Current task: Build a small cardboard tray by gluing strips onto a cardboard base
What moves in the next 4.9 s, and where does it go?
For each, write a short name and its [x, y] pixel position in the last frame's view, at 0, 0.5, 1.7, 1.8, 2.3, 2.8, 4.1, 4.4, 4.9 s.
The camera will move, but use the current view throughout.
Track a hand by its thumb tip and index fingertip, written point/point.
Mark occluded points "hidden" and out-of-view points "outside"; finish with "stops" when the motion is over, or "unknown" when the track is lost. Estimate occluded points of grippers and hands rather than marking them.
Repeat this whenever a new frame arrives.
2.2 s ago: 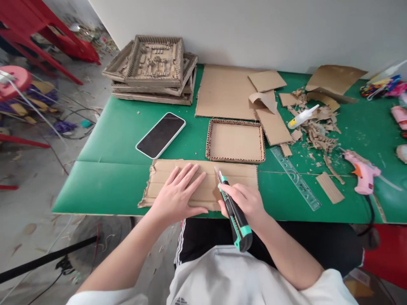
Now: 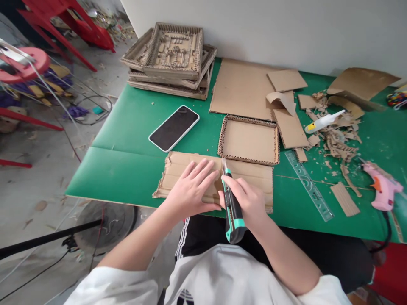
long rectangular cardboard piece: [215, 182] [215, 182] [215, 182] [215, 182] [215, 182] [215, 182] [215, 183] [215, 182] [221, 195]
black and green utility knife: [232, 203] [230, 203] [225, 203] [226, 203] [224, 204] [219, 205] [222, 207] [237, 220] [265, 224]
left hand: [221, 205]/[218, 172] [219, 203]/[218, 172] [218, 202]/[218, 172] [218, 201]/[218, 172] [215, 196]/[218, 172] [213, 196]/[217, 172] [214, 197]/[216, 173] [219, 204]/[215, 172] [229, 224]/[221, 183]
right hand: [223, 190]/[222, 177] [223, 188]/[222, 176] [219, 187]/[218, 175] [219, 187]/[218, 175] [219, 188]/[217, 177] [217, 190]/[215, 178] [217, 192]/[215, 181] [227, 199]/[225, 188] [247, 200]/[246, 187]

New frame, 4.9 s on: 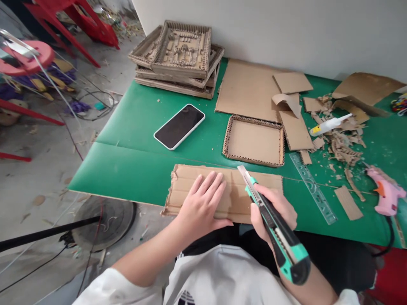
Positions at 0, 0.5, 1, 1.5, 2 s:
long rectangular cardboard piece: [226, 195] [239, 198] stops
black and green utility knife: [273, 225] [273, 221] [268, 223] [260, 222] [260, 225]
left hand: [234, 224]/[226, 183] [253, 220]/[241, 186] [249, 214]/[241, 185] [245, 210]/[241, 185] [244, 208]/[241, 186]

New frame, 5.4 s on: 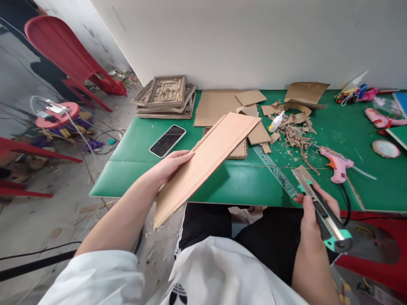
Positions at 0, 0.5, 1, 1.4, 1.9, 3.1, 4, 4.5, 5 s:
long rectangular cardboard piece: [205, 161] [222, 194] [223, 190] [222, 189] [219, 189] [221, 199] stops
black and green utility knife: hidden hidden [317, 204] [300, 195] [314, 178] [255, 159] [249, 156] [248, 155] [253, 155]
left hand: [196, 154]/[197, 159] [208, 201]/[215, 197] [218, 209]/[222, 199] [227, 213]/[234, 194] [221, 208]/[230, 195] [219, 218]/[229, 209] stops

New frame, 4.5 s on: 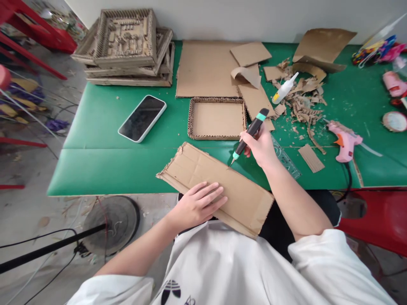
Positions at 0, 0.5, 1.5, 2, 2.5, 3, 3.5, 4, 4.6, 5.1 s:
long rectangular cardboard piece: [216, 186] [216, 187] [217, 186] [216, 186] [215, 187] [216, 187] [216, 179] [214, 171] [210, 171] [209, 170]
black and green utility knife: [250, 136] [257, 135] [256, 134] [253, 136] [251, 136] [255, 134] [295, 143] [288, 156] [255, 190] [270, 183]
clear plastic ruler: [286, 160] [286, 160] [286, 160] [286, 160] [286, 160] [286, 160] [286, 160] [281, 144] [248, 171] [245, 160]
left hand: [216, 210]/[227, 199] [216, 210]/[227, 199] [216, 210]/[227, 199] [216, 210]/[226, 199] [216, 210]/[227, 198] [216, 211]/[227, 198] [220, 200]/[228, 186] [225, 197]/[228, 178] [228, 183]/[240, 168] [232, 179]/[235, 163]
right hand: [239, 132]/[251, 131] [248, 127]/[258, 127] [247, 127]/[257, 127] [246, 128]/[255, 129] [243, 130]/[253, 130] [249, 129]/[259, 127] [289, 153]/[299, 147] [291, 159]/[292, 154] [263, 179]/[259, 182] [275, 181]/[269, 179]

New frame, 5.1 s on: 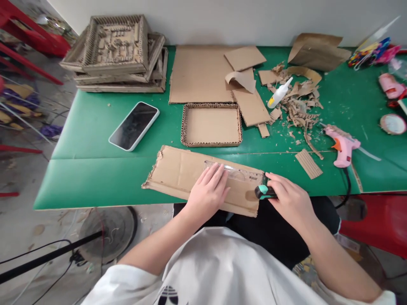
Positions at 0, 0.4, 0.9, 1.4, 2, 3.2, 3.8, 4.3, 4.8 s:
black and green utility knife: [266, 191] [267, 193] [267, 192] [267, 192] [266, 191] [267, 192] [267, 192] [291, 193] [338, 183]
clear plastic ruler: [237, 173] [237, 169] [237, 166] [238, 166] [237, 166] [236, 165] [235, 165] stops
left hand: [227, 188]/[230, 171] [238, 200]/[235, 175] [238, 200]/[236, 175] [243, 209]/[242, 178] [243, 210]/[242, 178] [239, 205]/[237, 176] [241, 209]/[239, 176] stops
right hand: [272, 189]/[266, 188] [275, 189]/[267, 188] [276, 188]/[268, 188] [276, 189]/[268, 188] [275, 188]/[268, 187] [275, 188]/[268, 188] [275, 188]/[267, 187] [281, 186]/[281, 181] [317, 180]/[327, 168]

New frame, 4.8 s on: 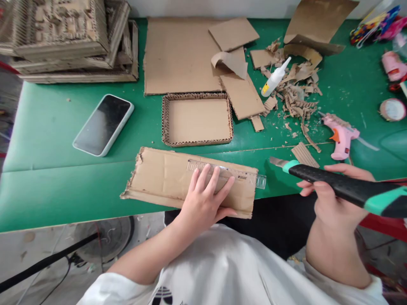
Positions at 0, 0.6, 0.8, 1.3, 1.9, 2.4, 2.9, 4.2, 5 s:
black and green utility knife: [340, 185] [316, 188] [311, 185] [295, 165] [274, 158] [256, 163] [257, 162] [287, 154] [267, 163]
right hand: [316, 182]/[328, 168] [339, 204]/[315, 188] [331, 199]/[310, 191] [279, 188]/[286, 164] [269, 168]/[265, 172] [253, 171]/[248, 175] [254, 171]/[250, 177] [280, 162]/[274, 165] [260, 178]/[266, 174]

